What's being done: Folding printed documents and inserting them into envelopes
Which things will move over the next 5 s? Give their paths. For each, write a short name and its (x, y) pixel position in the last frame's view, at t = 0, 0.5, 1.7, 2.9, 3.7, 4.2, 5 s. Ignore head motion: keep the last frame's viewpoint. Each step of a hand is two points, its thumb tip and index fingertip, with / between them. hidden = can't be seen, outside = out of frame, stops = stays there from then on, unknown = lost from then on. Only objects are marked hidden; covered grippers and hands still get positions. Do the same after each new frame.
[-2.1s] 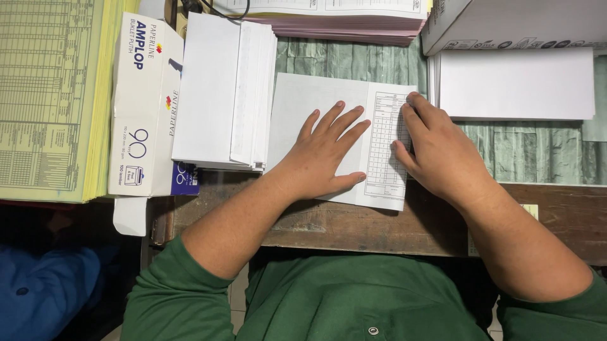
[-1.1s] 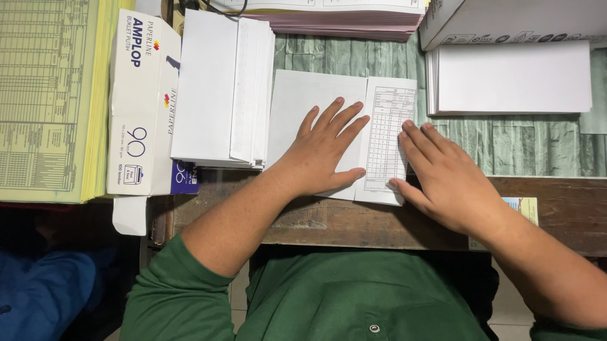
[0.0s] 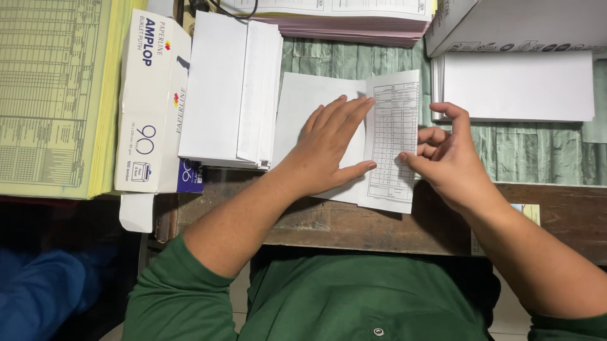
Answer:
white printed form sheet: (349, 140) (393, 112) (361, 141) (355, 141) stops
left hand: (376, 165)/(372, 102) (335, 193)/(309, 105) (346, 142)/(356, 101) (354, 165)/(356, 113) (357, 167)/(358, 111) stops
right hand: (405, 157)/(430, 111) (453, 116)/(465, 117) (394, 150)/(387, 132) (389, 164)/(390, 115) (391, 167)/(393, 117) (391, 155)/(394, 111) (408, 255)/(400, 208)

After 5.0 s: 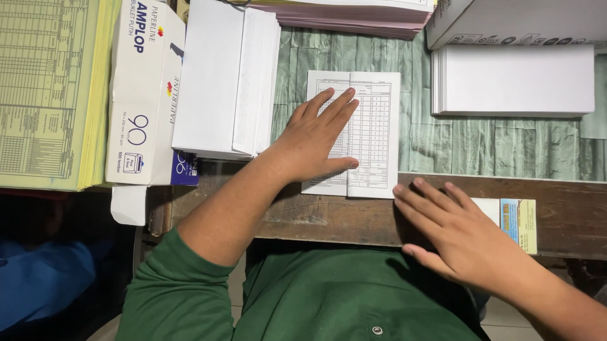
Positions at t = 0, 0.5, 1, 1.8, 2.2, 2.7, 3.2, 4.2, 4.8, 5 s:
white printed form sheet: (352, 134) (351, 137) (356, 132) (356, 125) (364, 129) (374, 130) (372, 133) stops
left hand: (356, 164)/(355, 101) (353, 205)/(354, 104) (351, 207)/(361, 96) (333, 95)/(323, 85) (348, 104)/(336, 104) (366, 142)/(375, 123) (376, 158)/(375, 121) (375, 168)/(375, 119) (380, 173)/(360, 83) (367, 192)/(359, 107)
right hand: (404, 248)/(397, 201) (395, 143)/(404, 96) (393, 138)/(424, 81) (404, 138)/(385, 132) (406, 146)/(382, 135) (415, 127)/(405, 114) (399, 130)/(404, 100) (384, 147)/(383, 110) (379, 161)/(379, 112) (379, 160)/(379, 112)

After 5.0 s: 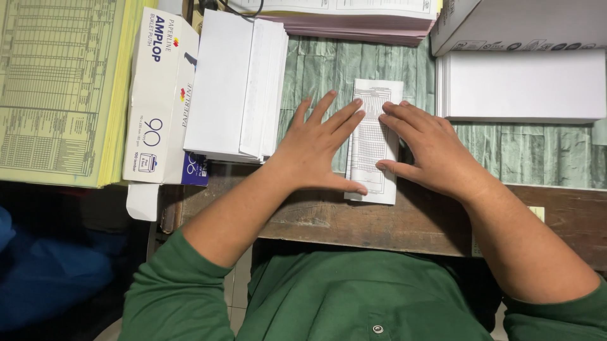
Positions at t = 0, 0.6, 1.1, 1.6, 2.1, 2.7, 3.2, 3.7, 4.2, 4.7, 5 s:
white printed form sheet: (375, 141) (374, 143) (374, 138) (373, 134) (371, 139) (385, 164) stops
white envelope with patterned flap strip: (526, 86) (526, 86) (526, 86) (523, 82) (524, 81) (519, 35) (428, 78) (416, 89) (385, 84) (365, 73) (359, 82)
left hand: (367, 196)/(361, 113) (376, 187)/(375, 158) (383, 147)/(377, 97) (389, 146)/(378, 81) (385, 153)/(377, 106) (390, 160)/(397, 90) (362, 102)/(365, 108) (357, 94)/(359, 73) (344, 99)/(340, 73) (377, 108)/(378, 97) (384, 124)/(383, 120)
right hand: (380, 165)/(381, 119) (381, 166)/(380, 118) (444, 130)/(439, 97) (506, 124)/(504, 107) (511, 109)/(516, 103) outside (501, 76)/(532, 27) (499, 77)/(514, 55) (439, 113)/(436, 78) (407, 124)/(421, 74) (394, 148)/(396, 105)

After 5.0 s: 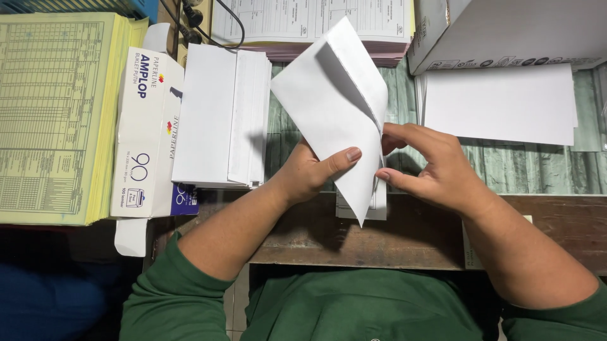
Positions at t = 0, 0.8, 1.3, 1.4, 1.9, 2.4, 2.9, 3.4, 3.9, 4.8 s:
white printed form sheet: (376, 204) (376, 204) (376, 204) (376, 204) (376, 204) (376, 204) (376, 204) (376, 204) (376, 204) (398, 184)
white envelope with patterned flap strip: (337, 112) (337, 106) (351, 115) (350, 113) (362, 129) (395, 106) (362, 158) (367, 178) (348, 107) (338, 104)
left hand: (363, 150)/(364, 146) (359, 147)/(359, 141) (371, 153)/(373, 143) (376, 156)/(378, 145) (368, 165)/(366, 152) (356, 135)/(314, 73) (386, 172)/(303, 114) (371, 181)/(286, 135) (342, 139)/(295, 65) (338, 129)/(297, 61)
right hand: (377, 171)/(376, 130) (380, 166)/(385, 113) (384, 155)/(394, 109) (378, 159)/(391, 109) (386, 160)/(385, 138) (404, 135)/(407, 117) (380, 183)/(381, 177) (391, 178)/(394, 171) (393, 140)/(396, 105) (404, 201)/(385, 186)

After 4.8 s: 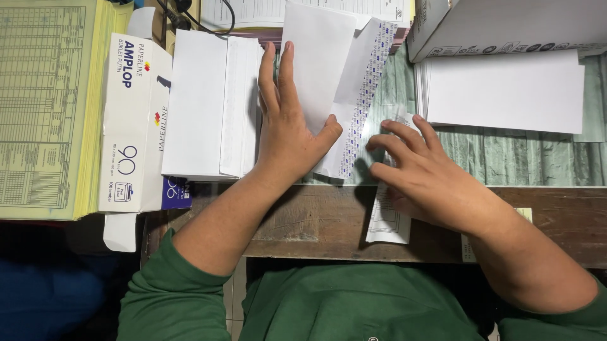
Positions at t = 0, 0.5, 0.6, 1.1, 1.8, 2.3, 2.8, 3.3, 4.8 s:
white printed form sheet: (395, 177) (461, 105) (441, 119) (446, 127) (449, 130) (409, 104) (414, 108) (404, 109) (421, 108)
white envelope with patterned flap strip: (332, 93) (337, 91) (340, 92) (341, 94) (337, 94) (340, 93) (338, 93) (335, 93) (355, 93)
left hand: (333, 119)/(289, 47) (340, 121)/(287, 51) (342, 125)/(290, 53) (344, 123)/(292, 54) (343, 121)/(290, 54) (343, 123)/(292, 55) (342, 123)/(291, 56) (346, 125)/(294, 58) (369, 143)/(301, 77)
right hand: (401, 193)/(382, 178) (453, 122)/(453, 79) (441, 119)/(433, 83) (491, 97)/(434, 75) (507, 94)/(451, 86) (439, 99)/(441, 72) (414, 115)/(462, 74) (392, 124)/(453, 62) (405, 118)/(420, 100)

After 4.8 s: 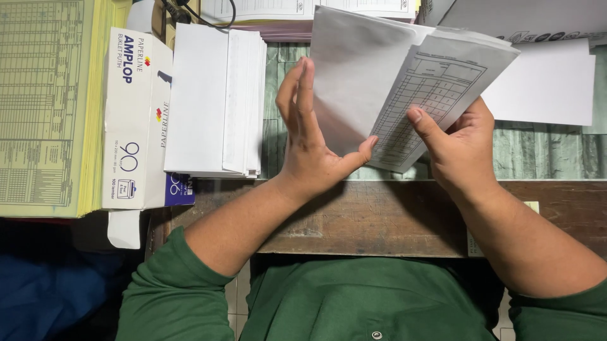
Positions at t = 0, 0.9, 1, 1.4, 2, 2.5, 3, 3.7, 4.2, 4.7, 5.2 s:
white printed form sheet: (432, 99) (440, 108) (440, 106) (431, 118) (419, 100) hidden hidden hidden hidden hidden hidden
white envelope with patterned flap strip: (360, 85) (366, 101) (366, 97) (388, 105) (385, 109) (384, 115) (374, 103) (361, 150) (363, 152) (359, 150) (348, 145)
left hand: (375, 137)/(305, 69) (378, 148)/(292, 79) (380, 151)/(298, 80) (356, 120)/(331, 66) (358, 120)/(345, 74) (357, 126)/(348, 78) (352, 125)/(334, 73) (349, 139)/(341, 77) (390, 190)/(388, 106) (384, 187)/(386, 108) (375, 190)/(366, 114)
right hand: (412, 110)/(427, 92) (416, 113)/(434, 99) (412, 116)/(428, 103) (422, 125)/(437, 80) (404, 124)/(410, 96) (407, 119)/(411, 86) (394, 131)/(401, 90) (437, 94)/(447, 71) (431, 94)/(437, 69) (431, 131)/(407, 114) (407, 144)/(401, 130)

